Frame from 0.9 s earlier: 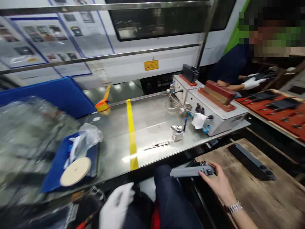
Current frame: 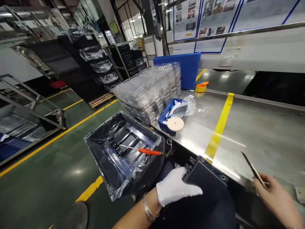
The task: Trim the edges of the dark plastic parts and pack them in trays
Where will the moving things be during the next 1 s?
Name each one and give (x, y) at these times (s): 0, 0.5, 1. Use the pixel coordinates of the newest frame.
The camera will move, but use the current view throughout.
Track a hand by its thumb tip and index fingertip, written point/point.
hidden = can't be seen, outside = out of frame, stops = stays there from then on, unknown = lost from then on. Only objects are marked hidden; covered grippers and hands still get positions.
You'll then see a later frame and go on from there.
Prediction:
dark plastic part: (206, 180) (183, 168) (182, 173)
slim trimming knife: (254, 171) (241, 176) (218, 186)
left hand: (204, 192)/(202, 178) (176, 154)/(185, 159) (176, 157)/(183, 160)

